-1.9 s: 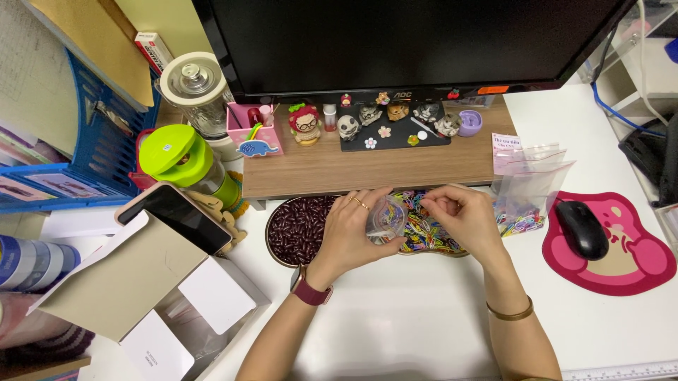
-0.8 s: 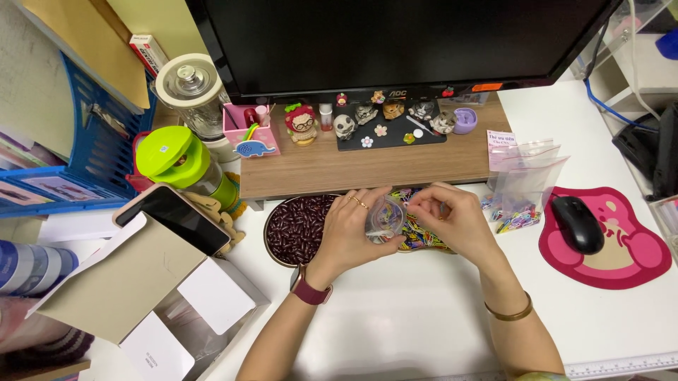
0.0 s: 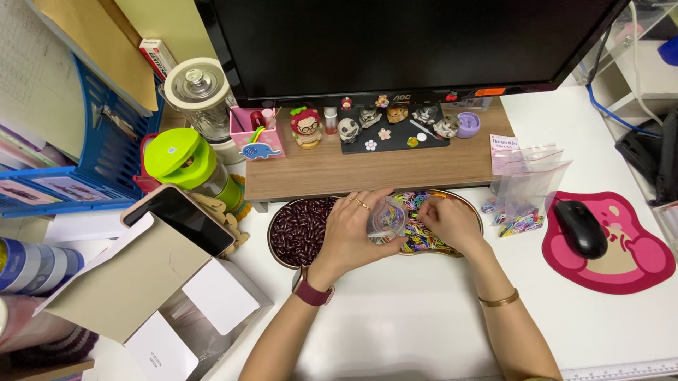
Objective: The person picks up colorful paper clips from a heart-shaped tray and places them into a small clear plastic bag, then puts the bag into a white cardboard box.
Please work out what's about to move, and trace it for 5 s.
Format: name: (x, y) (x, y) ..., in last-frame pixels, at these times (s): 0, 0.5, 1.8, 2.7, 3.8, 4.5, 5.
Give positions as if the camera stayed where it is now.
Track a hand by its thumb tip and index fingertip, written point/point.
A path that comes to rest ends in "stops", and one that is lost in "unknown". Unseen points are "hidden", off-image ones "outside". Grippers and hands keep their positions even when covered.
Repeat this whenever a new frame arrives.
right hand: (424, 221)/(424, 220) (426, 215)/(424, 214) (404, 211)/(400, 204) (429, 211)/(428, 207) (419, 227)/(419, 222) (414, 227)/(415, 228) (413, 212)/(411, 207)

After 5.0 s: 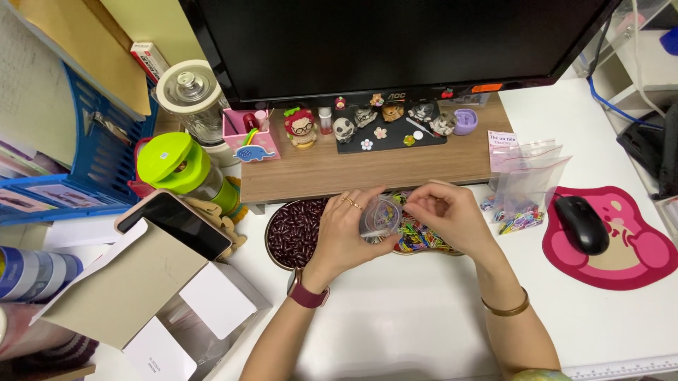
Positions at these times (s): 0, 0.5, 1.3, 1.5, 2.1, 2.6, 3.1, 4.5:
small clear plastic bag: (379, 219) (377, 218) (373, 216) (372, 217) (363, 208) (362, 209) (365, 212) (372, 210)
left hand: (395, 241)/(384, 188) (391, 240)/(381, 188) (390, 238)/(374, 181) (385, 233)/(370, 204) (373, 225)/(368, 231) (378, 226)/(376, 233) (369, 232)/(371, 242) (371, 221)/(373, 228)
right hand: (411, 211)/(408, 206) (418, 222)/(417, 216) (406, 199)/(401, 195) (419, 218)/(418, 215) (412, 228)/(411, 228) (379, 210)/(376, 204) (409, 220)/(405, 210) (413, 203)/(411, 200)

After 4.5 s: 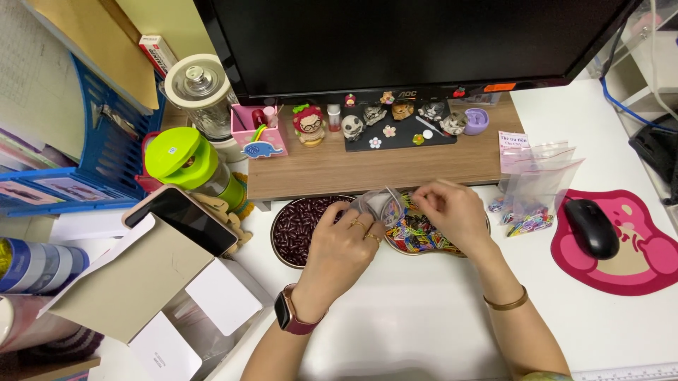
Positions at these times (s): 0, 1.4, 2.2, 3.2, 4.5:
left hand: (378, 219)/(380, 226) (377, 222)/(378, 233) (374, 219)/(372, 235) stops
right hand: (419, 201)/(417, 199) (412, 214)/(412, 209) (401, 215)/(401, 211) (413, 202)/(412, 201) (414, 204)/(417, 201)

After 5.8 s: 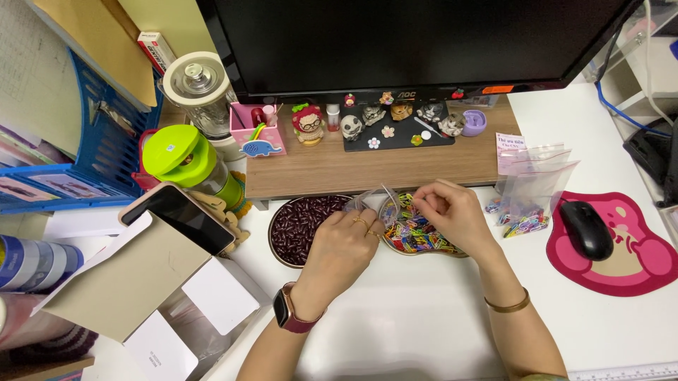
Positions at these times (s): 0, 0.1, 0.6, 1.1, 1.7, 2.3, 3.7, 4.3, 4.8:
right hand: (418, 203)/(415, 201) (409, 202)/(408, 198) (430, 229)/(427, 219) (433, 218)/(431, 219) (399, 197)/(397, 192) (424, 223)/(423, 221) (421, 215)/(420, 214) (415, 216)/(414, 214) (414, 221)/(415, 222)

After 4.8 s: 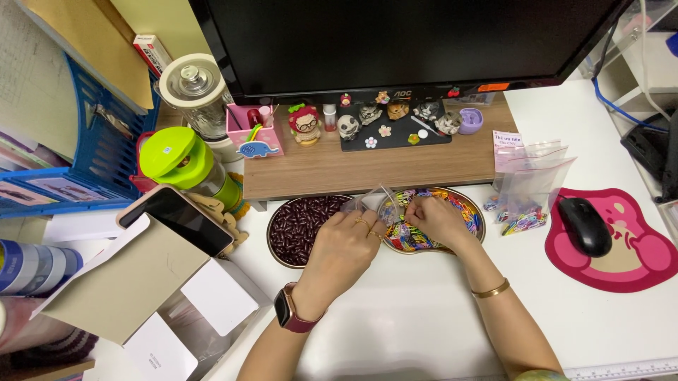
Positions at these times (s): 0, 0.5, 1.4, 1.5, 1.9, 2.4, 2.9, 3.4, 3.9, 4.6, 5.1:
right hand: (413, 220)/(413, 221) (401, 196)/(399, 192) (413, 217)/(413, 215) (407, 203)/(407, 198) (413, 217)/(412, 214) (412, 229)/(414, 227) (415, 215)/(414, 214) (384, 194)/(384, 189) (408, 229)/(410, 226) (392, 197)/(393, 188) (407, 229)/(408, 225)

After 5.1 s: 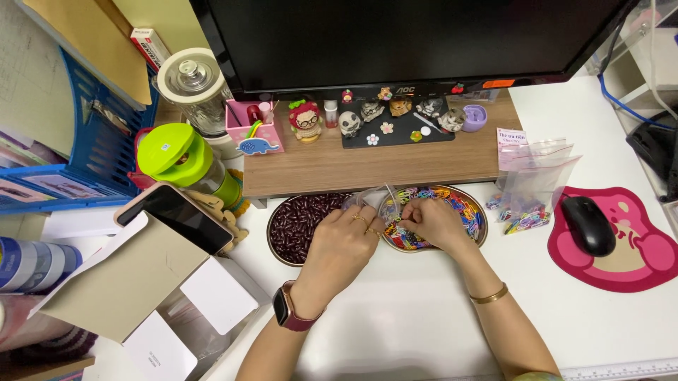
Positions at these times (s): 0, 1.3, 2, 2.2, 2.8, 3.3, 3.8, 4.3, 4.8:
right hand: (407, 226)/(408, 222) (403, 223)/(406, 221) (409, 211)/(408, 209) (387, 192)/(386, 186) (395, 224)/(401, 222) (414, 208)/(412, 205) (414, 214)/(412, 211) (415, 218)/(415, 216) (413, 208)/(409, 204)

